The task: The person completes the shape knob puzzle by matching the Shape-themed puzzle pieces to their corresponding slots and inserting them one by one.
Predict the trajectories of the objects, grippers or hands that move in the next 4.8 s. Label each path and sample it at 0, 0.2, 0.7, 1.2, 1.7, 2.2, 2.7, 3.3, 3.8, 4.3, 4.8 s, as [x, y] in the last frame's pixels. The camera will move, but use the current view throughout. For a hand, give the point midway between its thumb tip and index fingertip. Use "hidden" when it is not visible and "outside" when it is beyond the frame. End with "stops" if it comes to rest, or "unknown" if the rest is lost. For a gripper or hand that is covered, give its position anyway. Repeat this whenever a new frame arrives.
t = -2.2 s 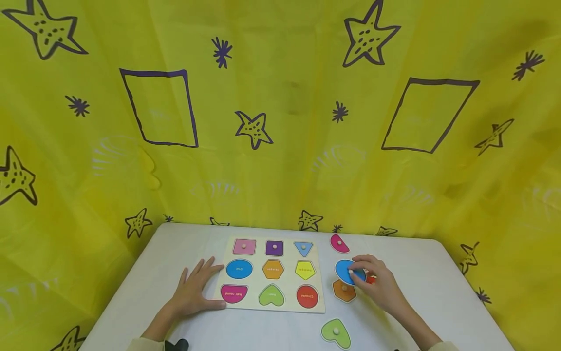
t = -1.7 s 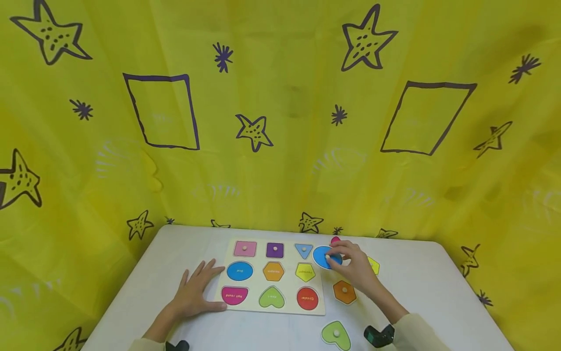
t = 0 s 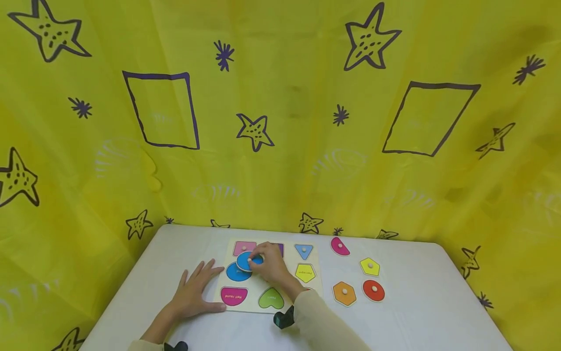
blue oval puzzle piece: [250, 261] [245, 265] [240, 270] stops
right hand: [252, 263] [247, 267] [242, 271] [242, 273] [241, 273] [244, 270] [257, 266] [289, 267] [323, 268] [344, 274] [347, 285]

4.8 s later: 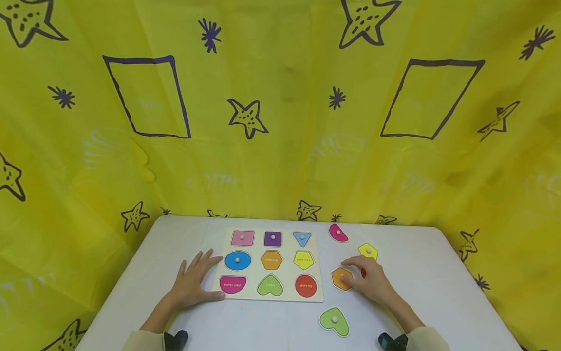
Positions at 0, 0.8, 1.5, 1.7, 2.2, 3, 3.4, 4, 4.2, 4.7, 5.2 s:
orange hexagon puzzle piece: [342, 279] [343, 279] [343, 279] [343, 279] [337, 267] [314, 254] [302, 253] [284, 253] [280, 255] [274, 259] [273, 260]
right hand: [345, 272] [346, 278] [346, 278] [345, 279] [341, 267] [318, 254] [304, 252] [287, 254] [283, 255] [277, 258] [275, 259]

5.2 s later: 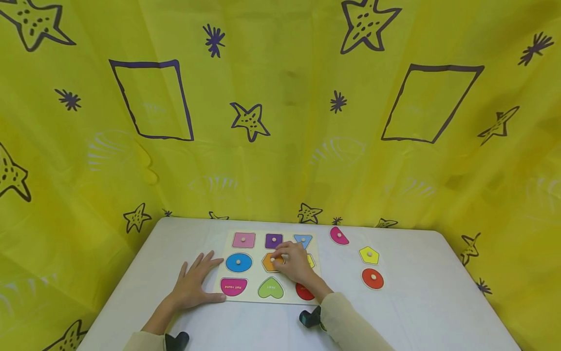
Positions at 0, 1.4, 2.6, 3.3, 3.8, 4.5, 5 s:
right hand: [275, 261] [276, 260] [341, 245] [370, 246] [374, 253] stops

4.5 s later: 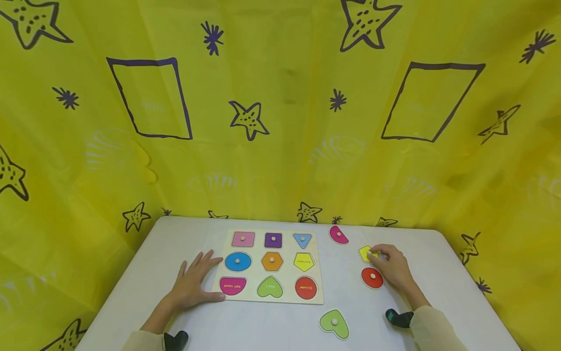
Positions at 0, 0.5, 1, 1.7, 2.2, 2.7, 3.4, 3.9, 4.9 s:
yellow pentagon puzzle piece: [368, 253] [369, 254] [368, 253] [356, 243] [342, 240] [325, 241] [310, 251] [306, 258] [304, 261]
right hand: [375, 255] [374, 255] [374, 253] [361, 242] [346, 240] [328, 241] [313, 250] [309, 258] [307, 261]

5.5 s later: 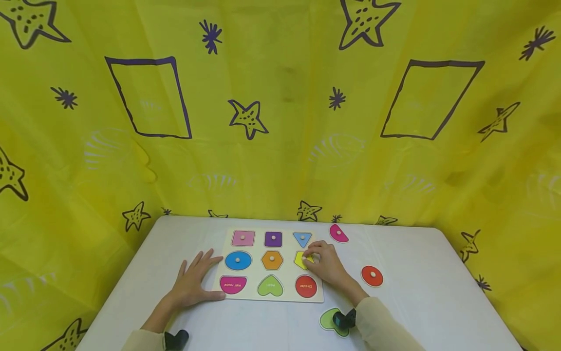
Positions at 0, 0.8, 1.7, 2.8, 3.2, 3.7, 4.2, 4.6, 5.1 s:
magenta semicircle puzzle piece: [338, 233] [338, 233] [338, 233] [338, 234] [338, 234] [337, 233] [323, 232] [303, 231] [275, 235]
right hand: [307, 261] [323, 237] [341, 232] [343, 235] [343, 235] [341, 234] [327, 231] [307, 230] [280, 236]

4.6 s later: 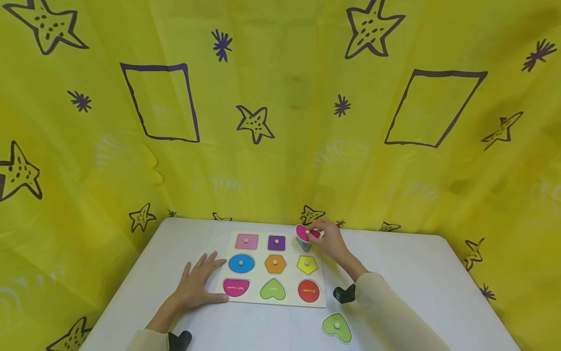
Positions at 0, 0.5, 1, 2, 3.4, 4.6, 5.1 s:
magenta semicircle puzzle piece: [308, 234] [280, 238] [260, 251] [236, 285] stops
right hand: [310, 234] [284, 239] [262, 252] [238, 284] [237, 286] [267, 285] [295, 285]

